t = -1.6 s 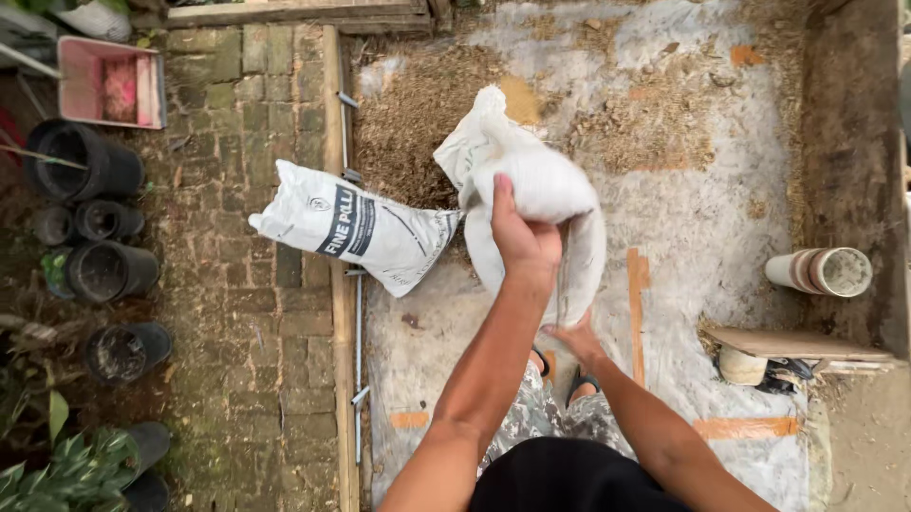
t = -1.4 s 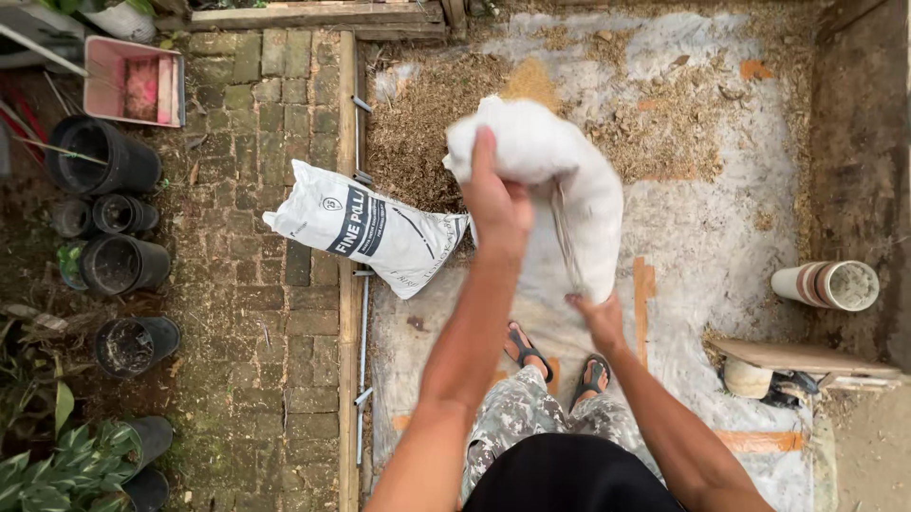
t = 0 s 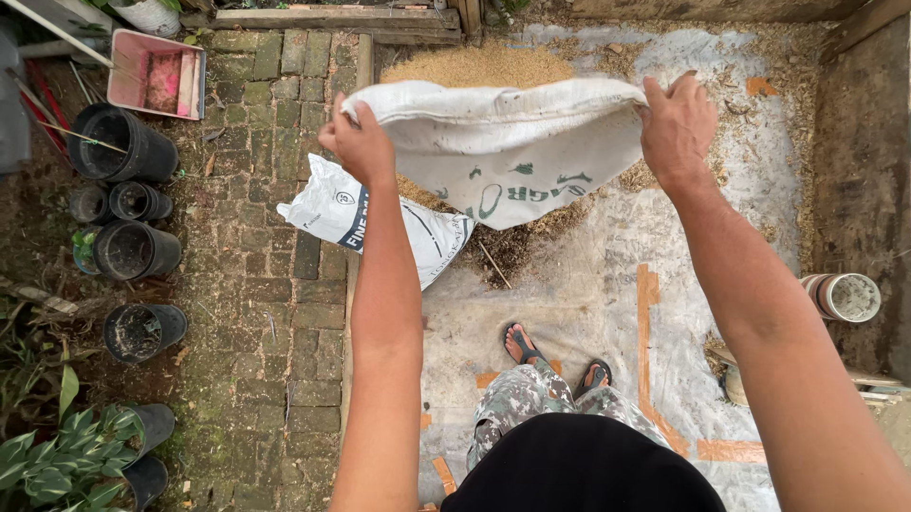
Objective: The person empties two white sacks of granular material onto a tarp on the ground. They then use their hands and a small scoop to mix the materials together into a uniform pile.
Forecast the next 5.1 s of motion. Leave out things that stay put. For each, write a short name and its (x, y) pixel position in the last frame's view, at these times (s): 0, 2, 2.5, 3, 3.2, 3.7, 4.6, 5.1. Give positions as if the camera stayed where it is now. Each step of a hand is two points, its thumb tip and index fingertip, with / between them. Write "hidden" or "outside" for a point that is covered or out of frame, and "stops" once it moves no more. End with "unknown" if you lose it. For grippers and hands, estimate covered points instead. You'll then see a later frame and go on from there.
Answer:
white sack with green print: (498, 149) (594, 109) (591, 157) (595, 207) (589, 205) (622, 200) (746, 209) (708, 242)
left hand: (357, 106)/(336, 93) (507, 320)/(493, 302) (549, 304)/(534, 283) (564, 250)/(514, 220) (502, 163)/(497, 141) (525, 199)/(527, 125) (715, 172)/(717, 123) (618, 218)/(616, 170)
right hand: (640, 105)/(647, 76) outside (646, 58)/(642, 52) (591, 174)/(580, 154) (634, 177)/(628, 132) (770, 129)/(781, 127) (809, 200)/(809, 187) (820, 184)/(821, 167)

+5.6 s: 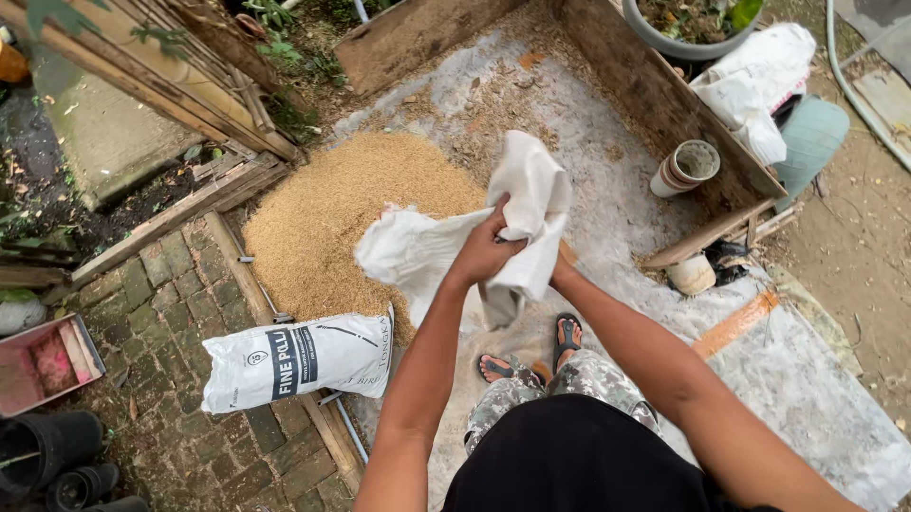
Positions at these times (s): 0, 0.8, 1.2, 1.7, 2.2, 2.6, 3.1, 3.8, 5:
white sack with green print: (484, 235) (672, 139) (865, 26) (804, 65) hidden hidden hidden hidden hidden
white Fine Pollard sack: (299, 361) (299, 361) (299, 361) (299, 361) (299, 361) (299, 361) (274, 362) (319, 327) hidden
left hand: (515, 232)/(514, 210) (652, 166)/(625, 156) (688, 147)/(667, 137) (581, 370)/(574, 371) (563, 435)/(566, 431) (392, 328)/(409, 328) (349, 368)/(349, 360) (344, 378)/(341, 377) unknown
right hand: (512, 230)/(510, 216) (687, 157)/(679, 149) (879, 29)/(874, 40) (661, 294)/(654, 283) (618, 349)/(613, 356) (399, 275)/(383, 238) (385, 295)/(377, 272) (368, 239)/(375, 210) (382, 285)/(375, 237)

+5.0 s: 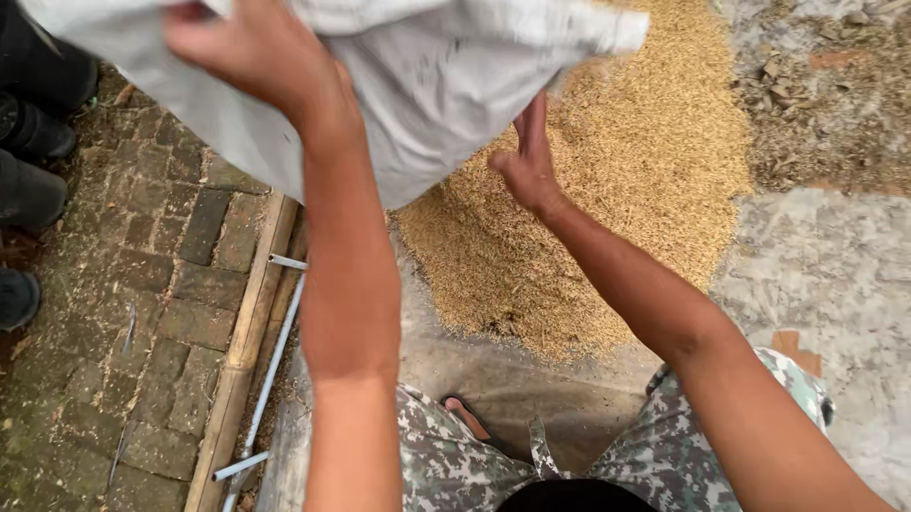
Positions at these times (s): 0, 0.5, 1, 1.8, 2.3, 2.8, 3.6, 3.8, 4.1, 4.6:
white Fine Pollard sack: hidden hidden (490, 29) outside outside hidden outside outside outside hidden

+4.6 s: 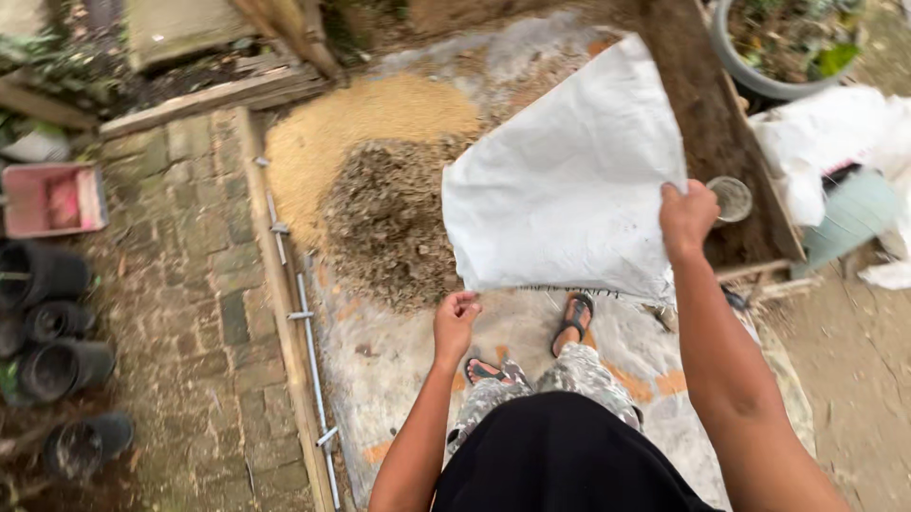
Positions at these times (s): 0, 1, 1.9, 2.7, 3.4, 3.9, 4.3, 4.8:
white Fine Pollard sack: (569, 185) outside hidden hidden hidden hidden hidden hidden
pile of golden rice husks: (349, 128) (349, 128) (349, 128) (349, 128) (349, 128) (392, 215) (351, 226) (413, 235)
pile of dried brown leaves: (391, 220) (391, 220) (391, 220) (381, 206) (410, 207) (397, 213) (412, 206) (403, 201)
left hand: (477, 299)/(475, 292) (518, 344)/(508, 349) (400, 272)/(402, 283) (363, 194)/(347, 204) (375, 237)/(387, 252) (376, 222)/(383, 222) (353, 250)/(355, 255) (380, 230)/(385, 231)
right hand: (664, 181)/(672, 183) (816, 153)/(853, 138) (434, 211)/(457, 203) (354, 144)/(373, 113) (449, 220)/(455, 229) (392, 167)/(394, 155) (400, 238)/(400, 206) (423, 207)/(413, 216)

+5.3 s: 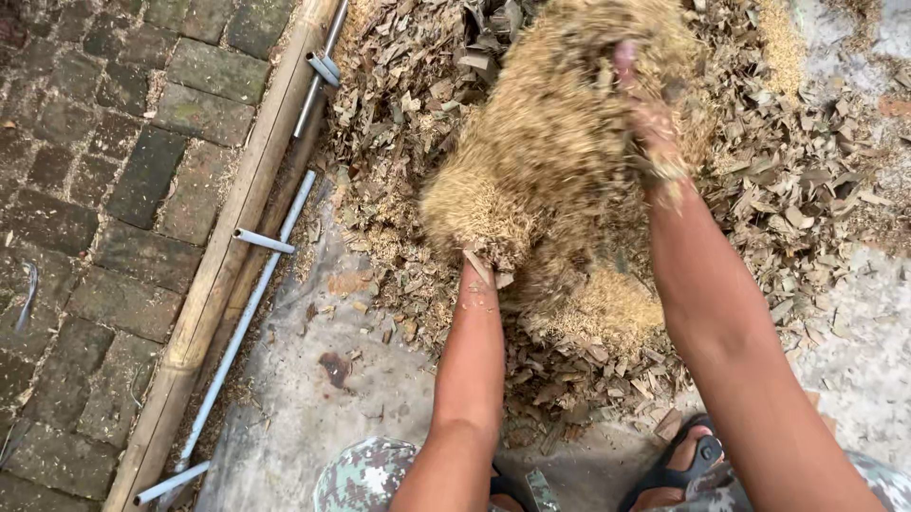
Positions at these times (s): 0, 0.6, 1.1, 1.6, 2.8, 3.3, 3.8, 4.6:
small cream plastic scoop: hidden hidden hidden hidden outside outside outside (812, 359)
pile of golden rice husks: (548, 156) (506, 220) (544, 182) (584, 183) outside stops
pile of dried brown leaves: (569, 178) (577, 177) (564, 177) (575, 180) (534, 143) stops
left hand: (496, 170)/(495, 174) (466, 190)/(463, 193) (477, 183)/(472, 185) (536, 150)/(523, 150) (721, 325)/(737, 309) (725, 381)/(734, 351) (765, 389)/(767, 367) (756, 328)/(737, 307)
right hand: (639, 34)/(614, 30) (701, 223)/(710, 231) (611, 132)/(588, 124) (575, 178)/(589, 96) (865, 424)/(877, 437) outside outside (803, 365)/(850, 338)

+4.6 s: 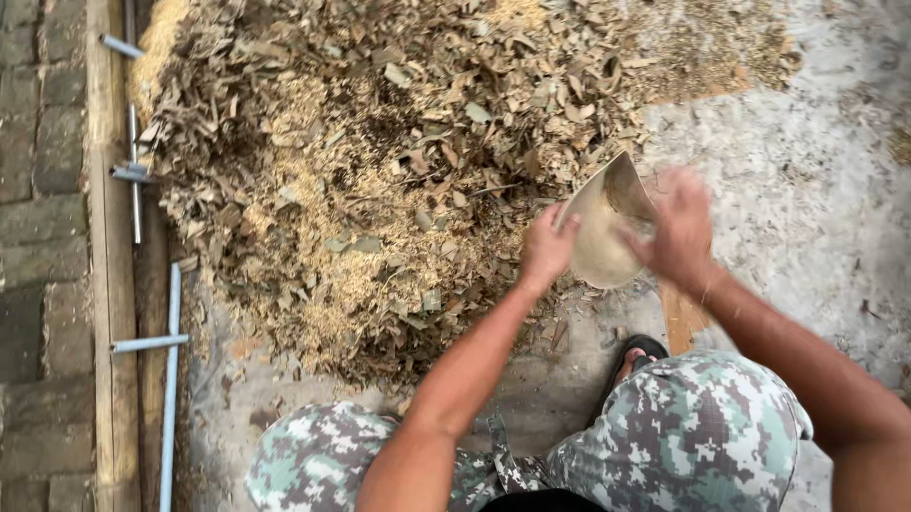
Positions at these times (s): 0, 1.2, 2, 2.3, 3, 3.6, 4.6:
small cream plastic scoop: (609, 225) (415, 91) (454, 85) (471, 83) (380, 205) (439, 223) (486, 170)
pile of golden rice husks: (356, 199) (356, 239) (388, 210) (403, 155) (329, 205) (357, 196) (403, 185)
pile of dried brown leaves: (391, 156) (407, 192) (426, 176) (436, 158) (424, 159) (436, 171) (445, 173)
left hand: (577, 219)/(564, 208) (326, 326)/(322, 354) (338, 254)/(346, 264) (365, 200)/(386, 203) (309, 277)/(314, 313) (382, 245)/(388, 251) (309, 249)/(307, 265)
right hand: (619, 232)/(637, 191) (385, 40)/(408, 20) (465, 171)/(459, 167) (459, 82)/(460, 57) (402, 211)/(371, 162) (443, 219)/(440, 158) (467, 175)/(474, 153)

